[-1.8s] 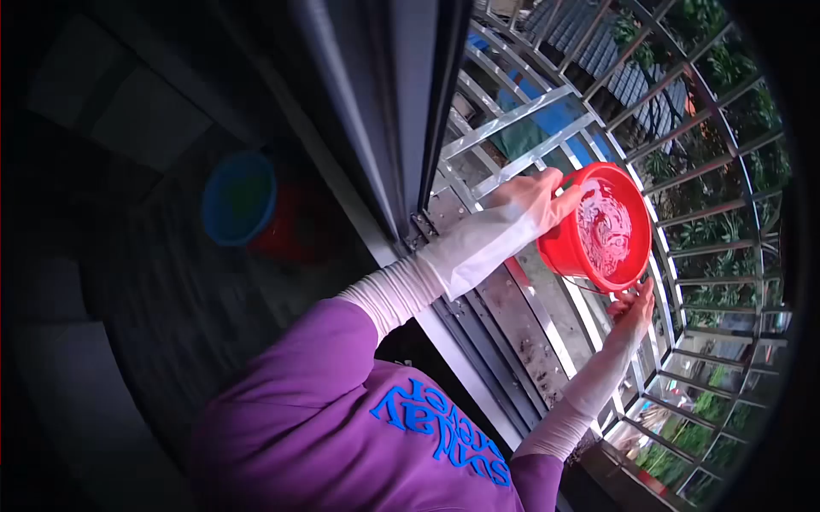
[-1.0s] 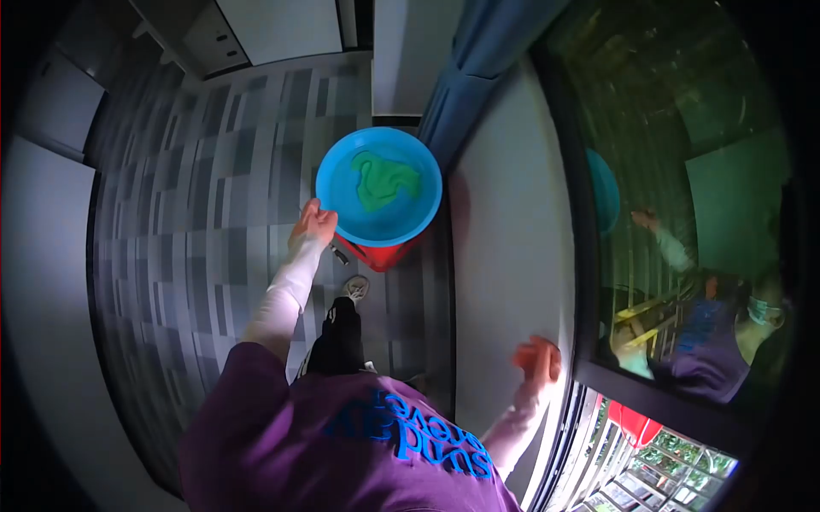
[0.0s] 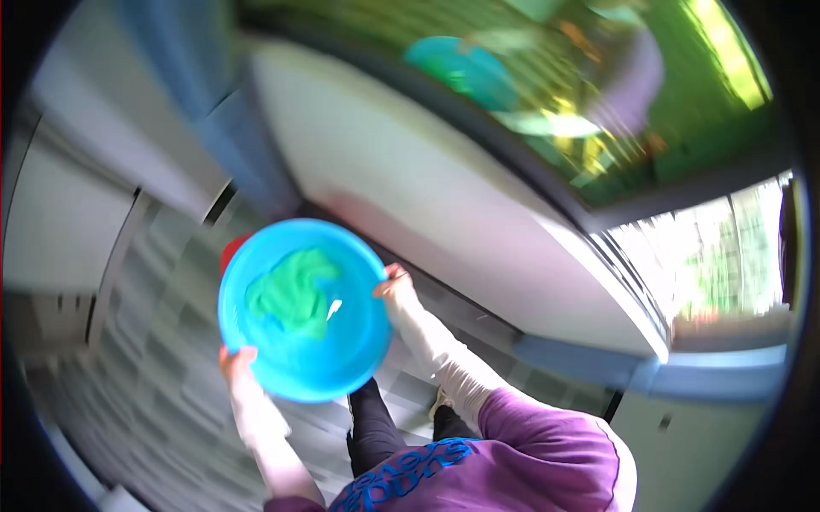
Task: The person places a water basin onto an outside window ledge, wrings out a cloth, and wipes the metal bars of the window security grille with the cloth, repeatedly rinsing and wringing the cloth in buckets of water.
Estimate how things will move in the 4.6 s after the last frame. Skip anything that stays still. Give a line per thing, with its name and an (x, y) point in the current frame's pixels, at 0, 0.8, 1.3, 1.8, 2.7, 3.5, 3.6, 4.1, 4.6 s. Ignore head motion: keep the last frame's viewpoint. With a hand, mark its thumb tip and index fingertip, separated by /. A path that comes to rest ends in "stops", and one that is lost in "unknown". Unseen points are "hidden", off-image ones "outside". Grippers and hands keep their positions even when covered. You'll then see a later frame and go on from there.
blue plastic basin: (306, 310) (708, 389) (758, 232) (689, 88) (603, 83) (651, 105) stops
green cloth: (295, 291) (694, 370) (738, 209) (658, 73) (575, 79) (593, 74) (600, 81) (636, 76) (626, 89)
left hand: (249, 352)/(241, 338) (686, 364)/(683, 347) (742, 177)/(736, 173) (675, 69)/(669, 68) (584, 105)/(558, 109) (650, 149)/(638, 125) (648, 147)/(637, 123) (628, 109)/(615, 83) (626, 103)/(625, 88)
right hand: (375, 291)/(380, 276) (712, 379)/(710, 361) (763, 247)/(755, 241) (675, 71)/(672, 70) (587, 59)/(582, 55) (608, 66)/(611, 68) (618, 69)/(621, 71) (650, 60)/(649, 64) (644, 86)/(633, 79)

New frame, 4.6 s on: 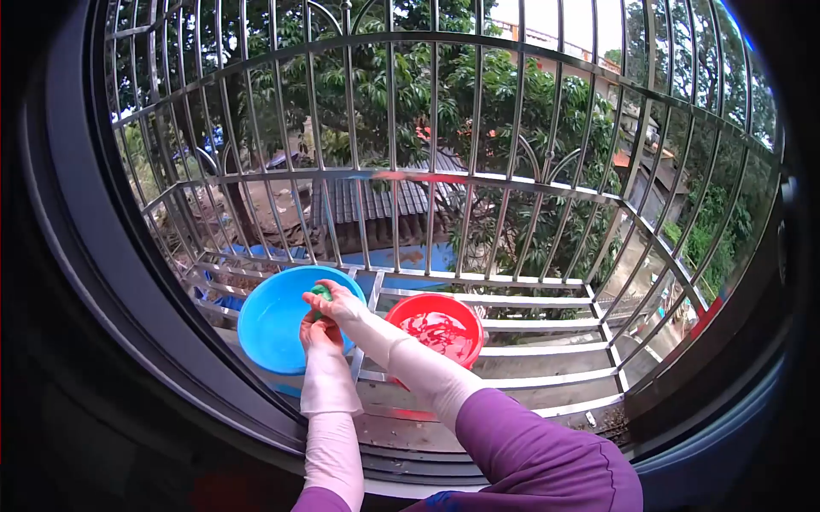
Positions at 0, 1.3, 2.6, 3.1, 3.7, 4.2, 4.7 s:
green cloth: (320, 300) (455, 296) outside outside outside (520, 501) (524, 498)
red plastic stool: (228, 494) (228, 494) (227, 499) outside outside stops
left hand: (326, 315)/(317, 300) (384, 375)/(368, 350) (201, 496)/(203, 497) outside outside outside (171, 391)/(136, 357)
right hand: (309, 296)/(315, 286) (459, 280)/(450, 282) outside outside outside (528, 489)/(530, 480) (525, 483)/(530, 479)

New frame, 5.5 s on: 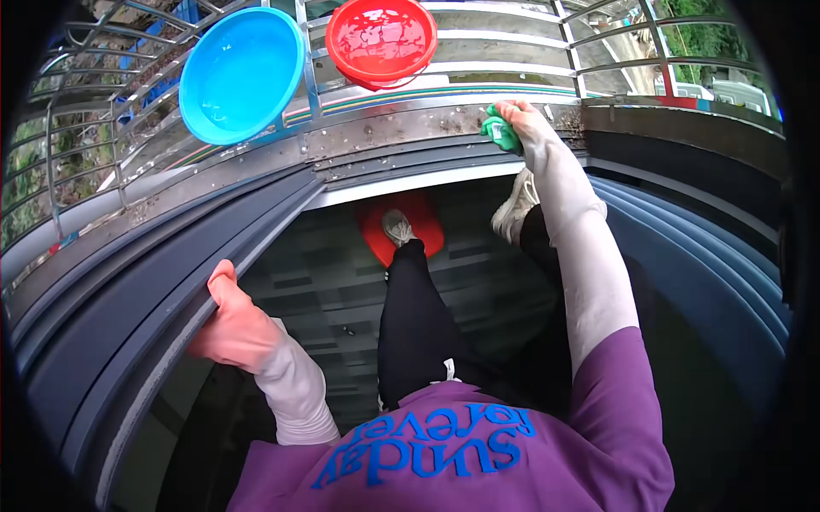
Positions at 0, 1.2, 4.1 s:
green cloth: (501, 131) (381, 22) hidden
left hand: (207, 268)/(189, 270) (235, 312)/(214, 318) unknown
right hand: (496, 101)/(494, 102) (353, 31)/(359, 28) unknown

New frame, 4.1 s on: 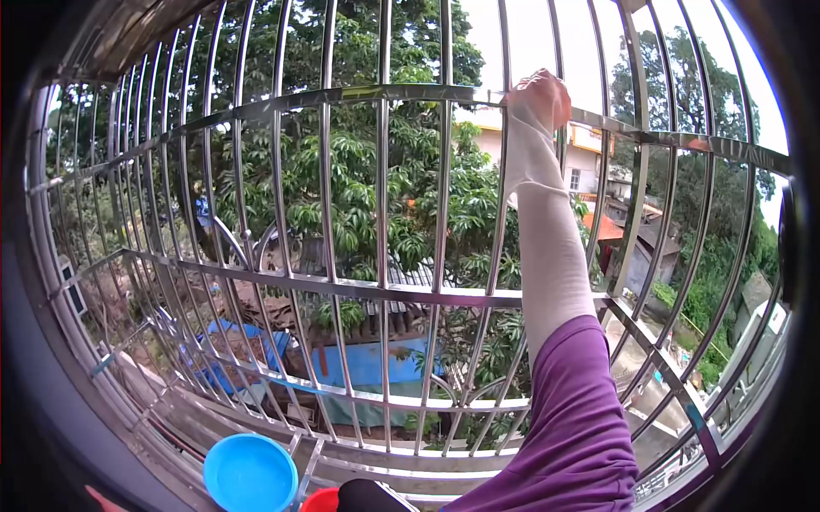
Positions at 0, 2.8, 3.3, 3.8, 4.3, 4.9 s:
green cloth: hidden (623, 237) (441, 120) (420, 231) (363, 221) (315, 188)
right hand: (534, 81)/(537, 91) (628, 245)/(625, 244) (455, 132)/(455, 106) (422, 234)/(416, 212) (372, 221)/(365, 213) (316, 176)/(320, 163)

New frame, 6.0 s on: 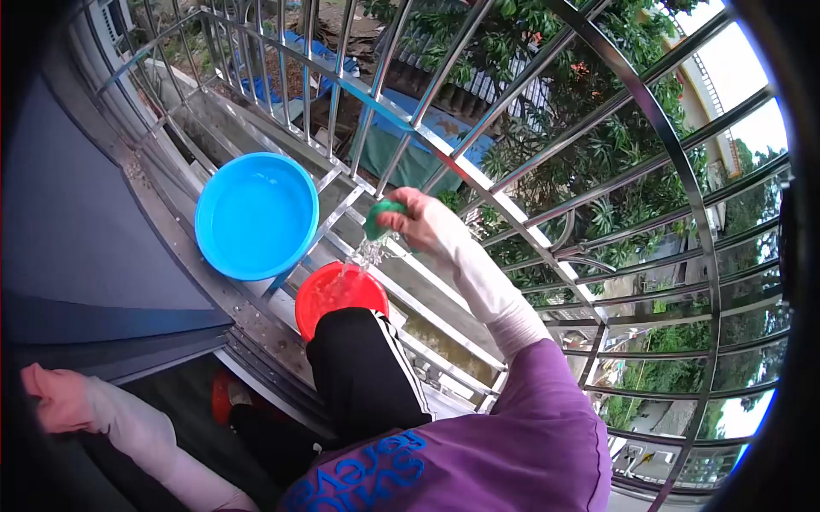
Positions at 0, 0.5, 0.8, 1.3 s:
green cloth: (382, 218) outside (587, 8) (597, 17)
right hand: (383, 220)/(383, 210) outside (610, 14)/(613, 28) (623, 24)/(613, 30)

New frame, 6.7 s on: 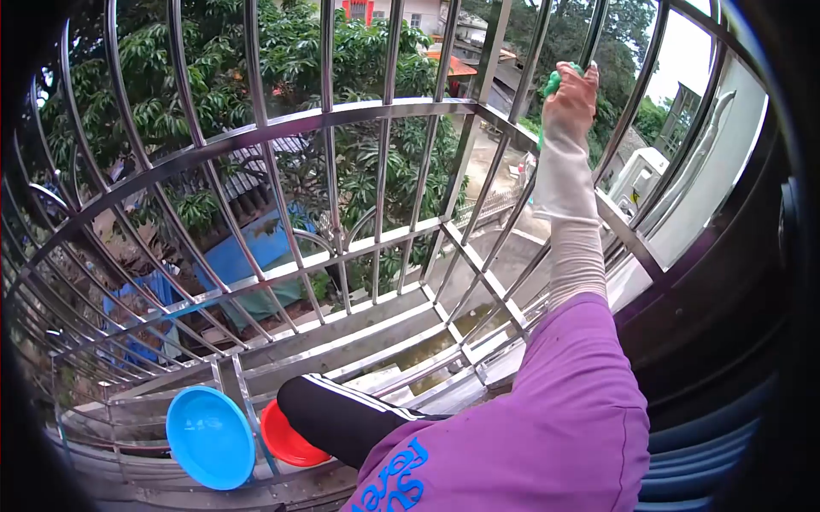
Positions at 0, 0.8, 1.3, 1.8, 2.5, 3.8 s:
green cloth: hidden hidden (304, 350) (214, 286) (93, 143) (237, 205)

